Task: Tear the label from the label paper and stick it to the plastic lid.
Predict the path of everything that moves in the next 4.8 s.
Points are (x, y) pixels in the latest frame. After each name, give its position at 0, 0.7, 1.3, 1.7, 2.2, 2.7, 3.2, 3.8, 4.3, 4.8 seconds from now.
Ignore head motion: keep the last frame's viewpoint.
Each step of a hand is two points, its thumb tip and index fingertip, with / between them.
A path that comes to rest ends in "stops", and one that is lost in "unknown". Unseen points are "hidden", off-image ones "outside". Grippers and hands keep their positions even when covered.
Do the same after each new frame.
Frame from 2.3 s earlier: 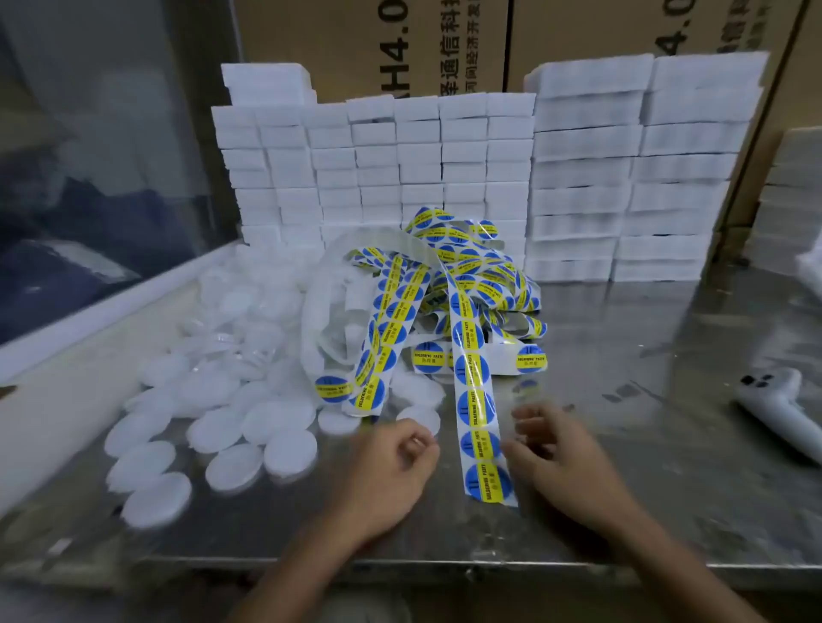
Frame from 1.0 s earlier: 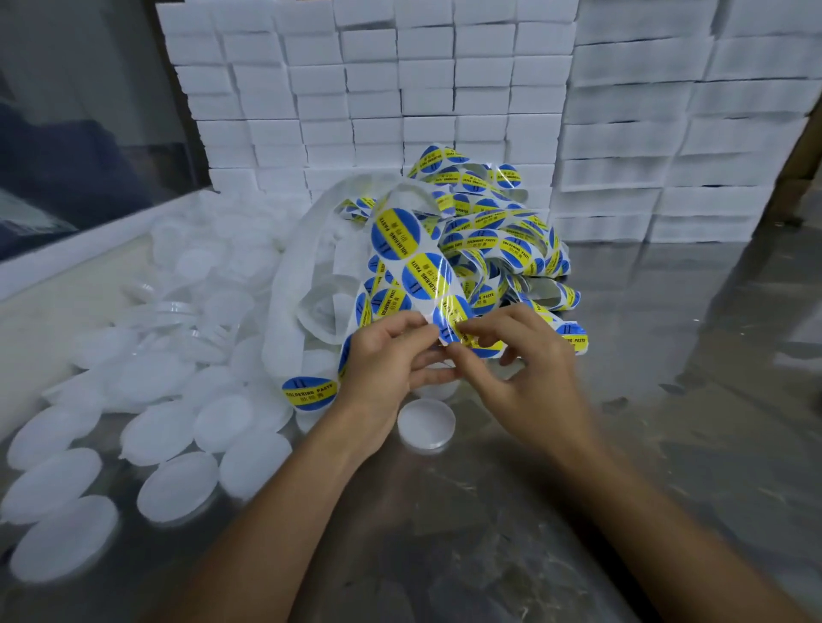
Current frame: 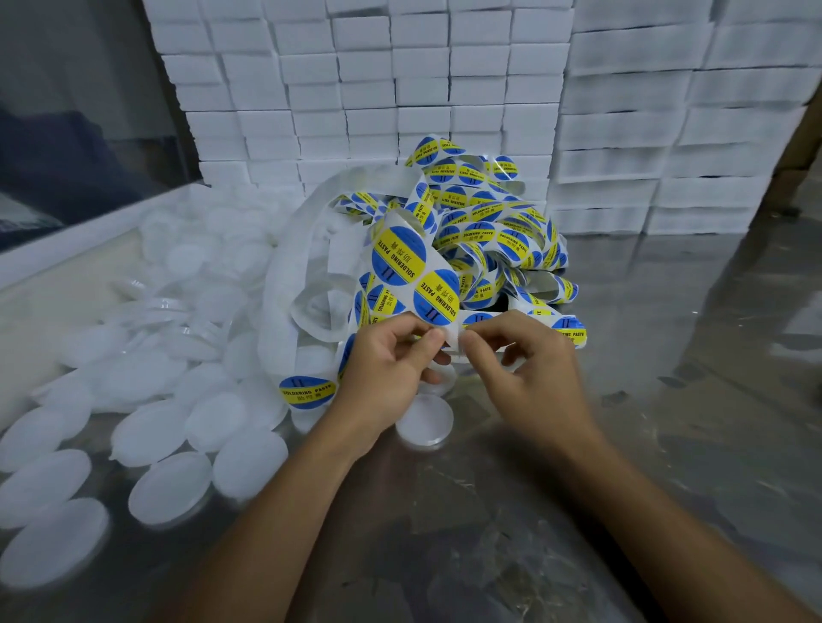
long strip of label paper: (414, 267) (485, 273) stops
round blue and yellow label: (479, 320) (552, 269) (541, 269) (531, 266) (466, 304) (456, 315) (455, 317) (462, 327) (470, 319) (476, 323)
round white plastic lid: (424, 420) (429, 420) (407, 358) (423, 314) (439, 308) (451, 318) (452, 318) (459, 327) (467, 320) (474, 324)
round blue and yellow label: (437, 298) (509, 397) (543, 359) stops
round blue and yellow label: (399, 254) (516, 347) (526, 313) stops
round blue and yellow label: hidden (500, 301) (498, 280) stops
left hand: (437, 330)/(449, 338) (463, 410)/(440, 408) (430, 354)/(430, 367) (405, 325)/(403, 304) (428, 321)/(430, 308) (432, 324)/(432, 314) (433, 328)/(436, 317) (440, 335)/(439, 320) (462, 349)/(469, 306) (461, 359)/(468, 337)
right hand: (466, 333)/(460, 344) (570, 288)/(559, 290) (556, 284)/(580, 262) (533, 286)/(538, 284) (488, 310)/(488, 312) (478, 320)/(478, 318) (478, 321)/(478, 321) (476, 327)/(491, 338) (454, 322)/(472, 308) (471, 317)/(478, 307)

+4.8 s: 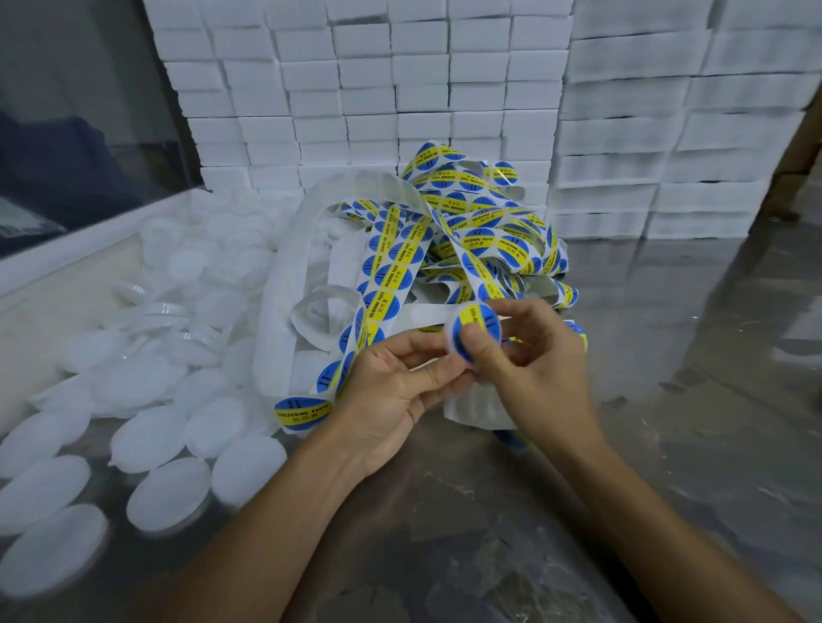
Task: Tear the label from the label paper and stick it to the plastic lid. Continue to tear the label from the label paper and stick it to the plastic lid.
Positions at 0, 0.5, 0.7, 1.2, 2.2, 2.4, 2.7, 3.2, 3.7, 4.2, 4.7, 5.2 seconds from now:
long strip of label paper: (479, 275) (479, 275) (479, 275) (479, 275) (479, 275) (479, 275) (479, 275) (443, 259) (472, 255) (470, 254) (482, 233) (482, 233)
round blue and yellow label: (475, 329) (461, 345) (461, 351) (447, 344) (616, 298) (605, 304) (609, 305) stops
round white plastic lid: (473, 330) (461, 346) (461, 352) (447, 345) (614, 300) (605, 307) (609, 308) stops
round blue and yellow label: (541, 366) (541, 366) (541, 366) (541, 366) (541, 366) (541, 366) (541, 366) (451, 337) (475, 312) (500, 303) (525, 259) (467, 276)
round blue and yellow label: (525, 320) (525, 320) (525, 320) (525, 320) (525, 320) (525, 320) (525, 320) (445, 285) (474, 273) (475, 276) (504, 319) hidden
round blue and yellow label: (497, 287) (497, 287) (497, 287) (497, 287) (497, 287) (497, 287) (497, 287) (440, 246) (471, 244) (471, 245) (498, 282) hidden
left hand: (460, 365)/(467, 343) (440, 350)/(442, 341) (443, 347)/(447, 334) (425, 327)/(431, 325) (446, 351)/(448, 364) (475, 374)/(467, 375) (547, 423)/(506, 378) (454, 323)/(445, 350) (453, 350)/(460, 324) (439, 355)/(455, 326) (455, 310)/(443, 340) (252, 308)/(220, 287)
right hand: (470, 323)/(477, 313) (477, 318)/(488, 340) (463, 328)/(485, 372) (467, 339)/(464, 329) (604, 298)/(612, 301) (598, 309)/(601, 320) (593, 295)/(590, 291) (494, 309)/(492, 308) (469, 331)/(473, 316) (520, 304)/(528, 313) (549, 276)/(544, 273) (493, 297)/(502, 269)

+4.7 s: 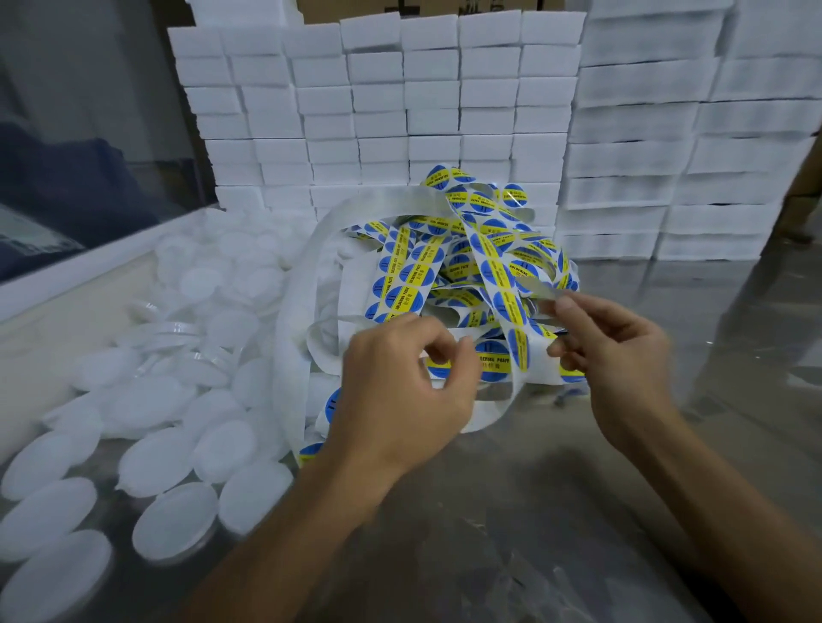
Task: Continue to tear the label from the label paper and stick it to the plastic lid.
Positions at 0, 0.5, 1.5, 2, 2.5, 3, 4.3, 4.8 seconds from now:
round blue and yellow label: (539, 289) (484, 312) (511, 304) (510, 309) (505, 307) (478, 330) (479, 336) (477, 329)
round white plastic lid: hidden hidden (374, 246) (436, 301) (450, 324) (471, 332) (475, 338) (475, 331)
left hand: (467, 337)/(454, 368) (262, 327)/(230, 306) (358, 262)/(385, 248) (423, 310)/(429, 298) (435, 329)/(425, 317) (455, 341)/(441, 331) (467, 346)/(452, 334) (467, 341)/(463, 316)
right hand: (561, 302)/(556, 299) (504, 323)/(514, 294) (523, 317)/(527, 318) (525, 313)/(528, 312) (521, 316)/(522, 319) (497, 337)/(499, 337) (493, 341)/(496, 343) (494, 332)/(496, 316)

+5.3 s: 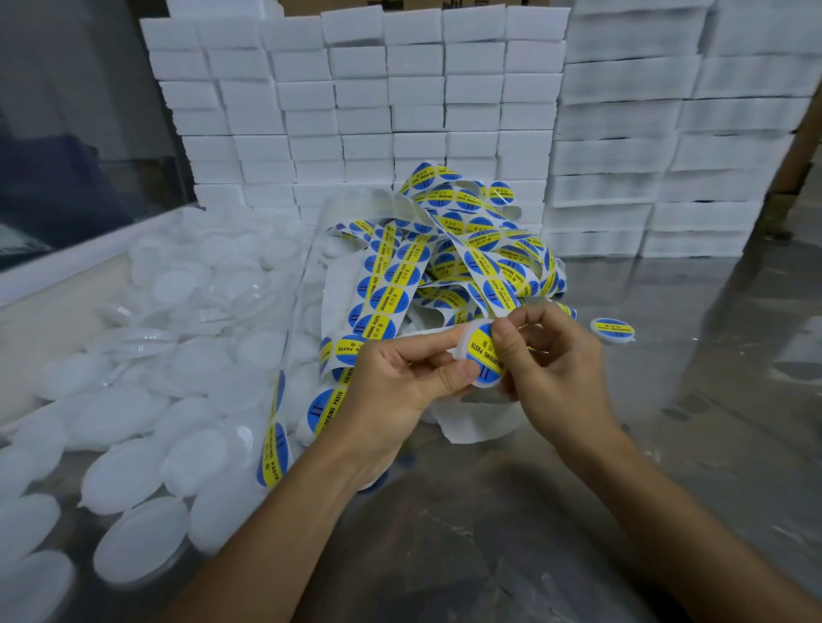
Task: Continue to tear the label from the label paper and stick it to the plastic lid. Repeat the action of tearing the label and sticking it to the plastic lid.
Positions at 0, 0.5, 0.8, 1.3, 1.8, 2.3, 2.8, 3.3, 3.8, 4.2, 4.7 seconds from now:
long strip of label paper: (489, 279) (489, 279) (489, 279) (489, 279) (489, 279) (489, 279) (489, 279) (489, 279) (489, 279) (483, 292) (461, 291)
round blue and yellow label: (484, 352) (474, 337) (480, 346) (465, 343) (471, 340) (464, 353) (575, 293) (615, 345) (647, 351) stops
round white plastic lid: (480, 353) (471, 338) (478, 348) (465, 345) (471, 341) (464, 355) (575, 294) (615, 348) (647, 353) stops
round blue and yellow label: hidden hidden hidden hidden hidden hidden (519, 331) (519, 331) (519, 331) (507, 366) (478, 331)
round blue and yellow label: hidden hidden hidden hidden hidden hidden (499, 296) (499, 296) (499, 296) (496, 324) (464, 297)
left hand: (481, 368)/(484, 325) (468, 354)/(466, 328) (454, 348)/(460, 328) (441, 332)/(444, 326) (445, 353)/(445, 319) (439, 353)/(444, 320) (411, 316)/(417, 319) (403, 345)/(396, 344) (483, 380)/(459, 386) (497, 398)/(494, 404) (467, 359)/(477, 346)
right hand: (495, 320)/(502, 336) (481, 342)/(478, 311) (480, 333)/(482, 328) (464, 354)/(473, 325) (468, 354)/(480, 303) (452, 378)/(465, 314) (576, 303)/(577, 301) (605, 350)/(606, 350) (521, 328)/(519, 311) (519, 334)/(510, 329) (475, 359)/(482, 347)

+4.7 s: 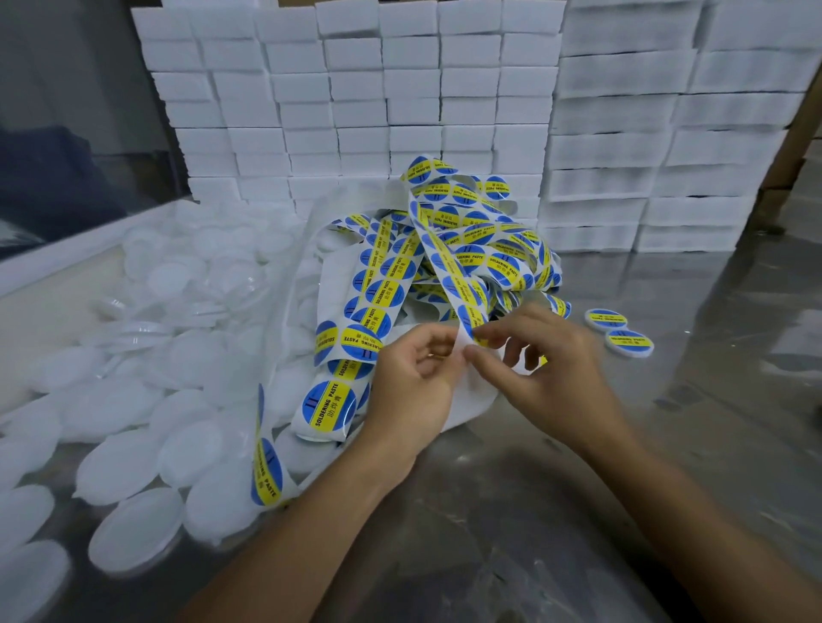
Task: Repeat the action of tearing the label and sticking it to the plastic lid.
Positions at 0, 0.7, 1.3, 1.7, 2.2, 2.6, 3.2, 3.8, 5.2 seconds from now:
round blue and yellow label: (473, 321) (536, 308) (513, 288) (509, 294) (514, 290) (511, 284) (489, 293) (464, 314) (478, 314)
round white plastic lid: hidden hidden hidden (246, 283) (262, 248) (398, 245) (444, 311) (459, 317) (473, 316)
round blue and yellow label: (459, 289) (482, 314) (507, 340) stops
left hand: (462, 350)/(472, 337) (459, 352)/(470, 336) (332, 240)/(333, 252) (248, 293)/(248, 306) (252, 250)/(256, 245) (380, 249)/(379, 236) (431, 319)/(420, 311) (447, 324)/(444, 312) (465, 326)/(467, 295)
right hand: (470, 350)/(476, 338) (547, 317)/(576, 330) (542, 287)/(535, 288) (522, 311)/(527, 295) (523, 305)/(528, 303) (525, 299)/(525, 308) (505, 306)/(499, 318) (491, 319)/(482, 338) (475, 321)/(479, 294)

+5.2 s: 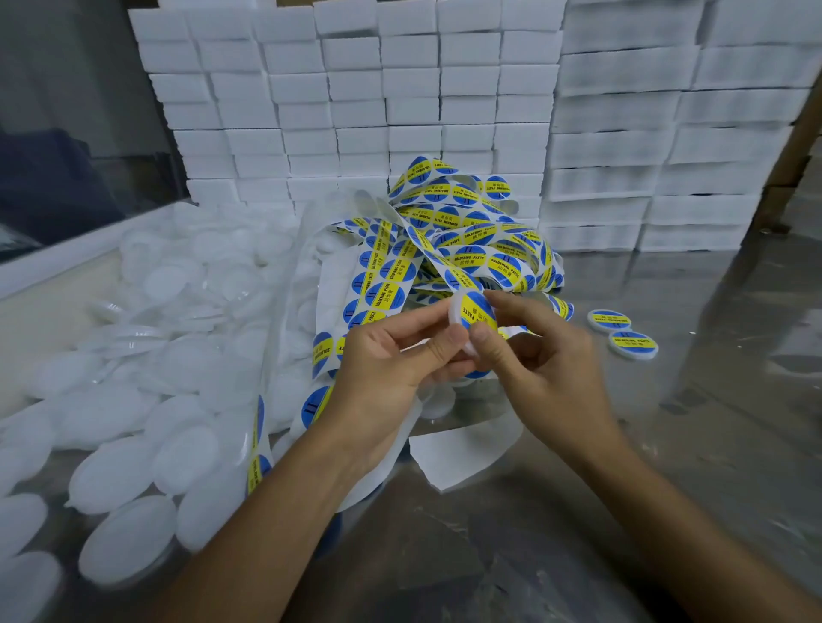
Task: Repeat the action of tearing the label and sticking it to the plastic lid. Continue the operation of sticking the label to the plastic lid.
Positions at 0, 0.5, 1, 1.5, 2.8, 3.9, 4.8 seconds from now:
long strip of label paper: (450, 268) (450, 268) (450, 268) (450, 268) (450, 268) (444, 291) (456, 289)
round blue and yellow label: (478, 317) (493, 333) (499, 336) (483, 333) (613, 319) (621, 338) hidden
round white plastic lid: (473, 320) (489, 334) (495, 337) (481, 336) (611, 320) (621, 342) hidden
round blue and yellow label: (508, 344) (508, 344) (508, 344) (508, 344) (508, 344) (467, 326) (531, 289)
left hand: (464, 330)/(467, 297) (480, 335)/(491, 306) (486, 347)/(485, 326) (458, 338)/(464, 315) (540, 446)/(514, 404) (474, 381)/(484, 349) (477, 372)/(477, 339)
right hand: (475, 324)/(479, 296) (498, 301)/(498, 317) (514, 297)/(510, 321) (507, 310)/(501, 329) (592, 305)/(599, 313) (474, 354)/(476, 347) (555, 302)/(549, 307)

